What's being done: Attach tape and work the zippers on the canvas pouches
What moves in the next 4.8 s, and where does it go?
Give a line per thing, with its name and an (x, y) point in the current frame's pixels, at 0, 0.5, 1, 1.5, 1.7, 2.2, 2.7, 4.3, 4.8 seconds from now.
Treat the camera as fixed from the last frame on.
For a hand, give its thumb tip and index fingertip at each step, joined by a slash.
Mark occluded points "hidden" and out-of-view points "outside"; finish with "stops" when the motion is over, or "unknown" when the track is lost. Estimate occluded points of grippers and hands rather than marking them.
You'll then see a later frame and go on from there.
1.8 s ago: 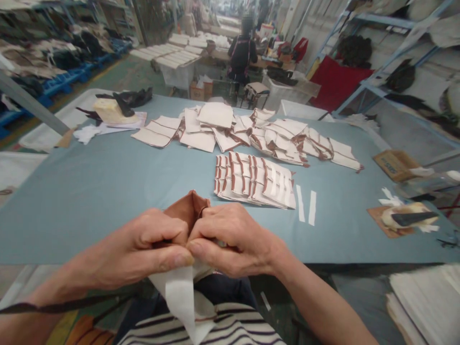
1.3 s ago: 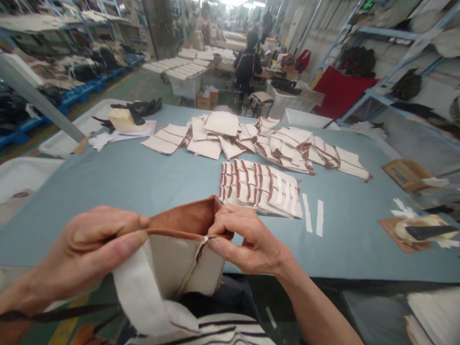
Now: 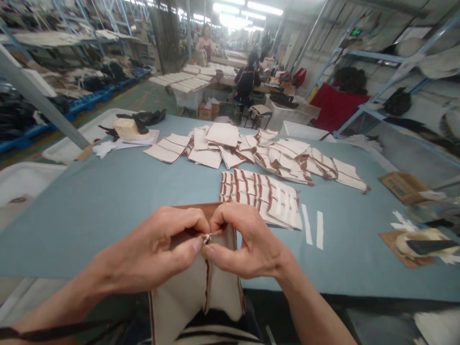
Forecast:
cream canvas pouch with brown lining: (195, 283) (189, 287) (190, 296) (186, 300) (188, 299) (191, 294) (194, 289) hidden (125, 259)
pink thread snips: hidden hidden hidden hidden hidden hidden hidden (174, 229) (191, 221)
left hand: (197, 235)/(199, 251) (196, 236)/(190, 254) (190, 245)/(186, 260) (191, 245)/(185, 264) (196, 244)/(190, 263) (203, 244)/(201, 260) (203, 256)/(201, 276) unknown
right hand: (204, 246)/(219, 241) (208, 244)/(213, 247) (206, 249)/(209, 255) (202, 250)/(207, 252) (206, 248)/(208, 249) (218, 240)/(222, 254) (235, 215)/(231, 224) (181, 231)/(186, 225) (181, 220)/(184, 228)

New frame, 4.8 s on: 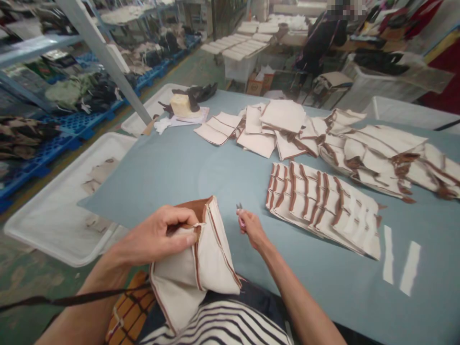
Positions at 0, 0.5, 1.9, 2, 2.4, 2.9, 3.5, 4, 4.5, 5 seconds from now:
cream canvas pouch with brown lining: (193, 264) (225, 268) (229, 271) (229, 271) (240, 270) (268, 280) (260, 303) (254, 305) (266, 325) outside
pink thread snips: (241, 215) (271, 246) (264, 210) (258, 215) (271, 223) hidden hidden hidden hidden hidden
left hand: (199, 236)/(184, 243) (242, 225)/(224, 234) (236, 222)/(225, 239) (236, 222)/(228, 240) (240, 224)/(241, 241) (256, 236)/(257, 257) (254, 244)/(256, 262) (244, 243)/(244, 251) (255, 258)/(253, 267) (257, 268)/(259, 287)
right hand: (229, 211)/(231, 219) (244, 257)/(255, 271) (254, 205)/(258, 217) (247, 215)/(250, 218) (253, 202)/(252, 199) (264, 246)/(284, 249) (270, 252)/(284, 254) (265, 250)/(276, 263) (273, 261)/(290, 280) (286, 285)/(302, 299)

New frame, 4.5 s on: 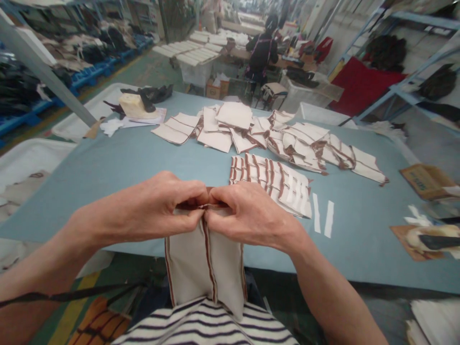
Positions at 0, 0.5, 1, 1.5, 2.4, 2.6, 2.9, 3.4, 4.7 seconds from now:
cream canvas pouch with brown lining: (205, 257) (211, 265) (212, 259) (214, 248) (218, 257) (222, 263) (237, 271) (221, 256) (235, 248)
left hand: (195, 212)/(195, 222) (196, 218)/(198, 231) (200, 215)/(207, 225) unknown
right hand: (212, 215)/(223, 223) (217, 225)/(227, 229) (221, 222)/(227, 227) (230, 217)/(217, 223) (235, 220)/(233, 230) (242, 228)/(236, 235) (248, 243)/(245, 249) (248, 222)/(254, 226) (229, 218)/(242, 215)

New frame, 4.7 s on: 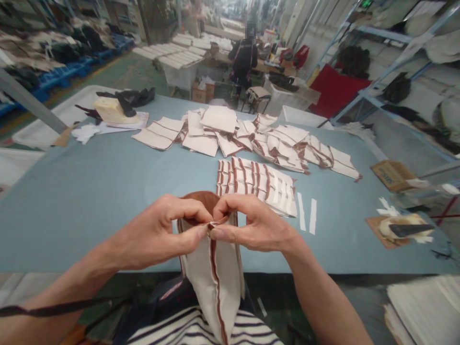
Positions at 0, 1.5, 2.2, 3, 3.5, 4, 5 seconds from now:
cream canvas pouch with brown lining: (213, 266) (197, 275) (206, 266) (202, 247) (196, 226) (194, 229) (192, 242)
left hand: (204, 225)/(209, 238) (199, 237)/(187, 245) (190, 218)/(185, 235) (193, 206)/(192, 217) (195, 191)/(175, 208) (198, 201)/(179, 216) unknown
right hand: (206, 234)/(221, 228) (195, 236)/(205, 235) (204, 223)/(211, 229) (205, 214)/(209, 219) (199, 203)/(211, 207) (200, 211)/(212, 214) (199, 238)/(197, 253)

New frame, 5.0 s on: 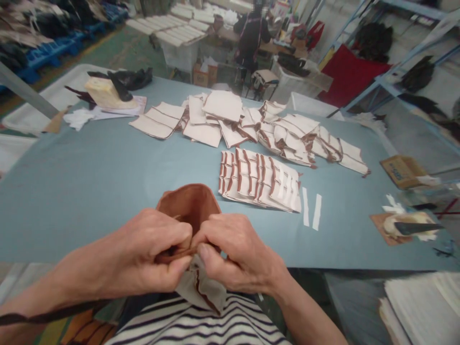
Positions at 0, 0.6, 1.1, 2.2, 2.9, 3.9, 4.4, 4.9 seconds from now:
cream canvas pouch with brown lining: (195, 251) (196, 255) (217, 268) (213, 286) (212, 295) (206, 270) (180, 215) (186, 220)
right hand: (203, 247)/(201, 263) (217, 225)/(228, 232) (205, 228)/(223, 218) (222, 226)/(223, 232) (216, 236)/(220, 243) (201, 210)/(201, 210) (202, 215)/(205, 219) (194, 221)/(200, 221)

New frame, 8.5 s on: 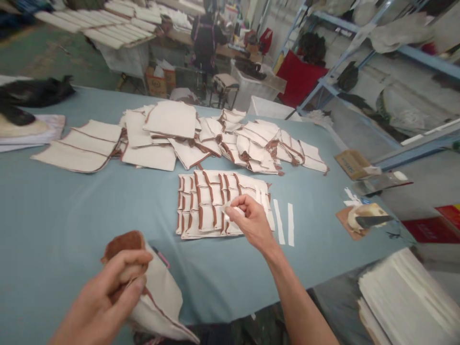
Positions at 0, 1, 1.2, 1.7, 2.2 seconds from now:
white tape strip: (231, 213) hidden hidden hidden outside
right hand: (224, 207)/(232, 210) outside outside outside outside

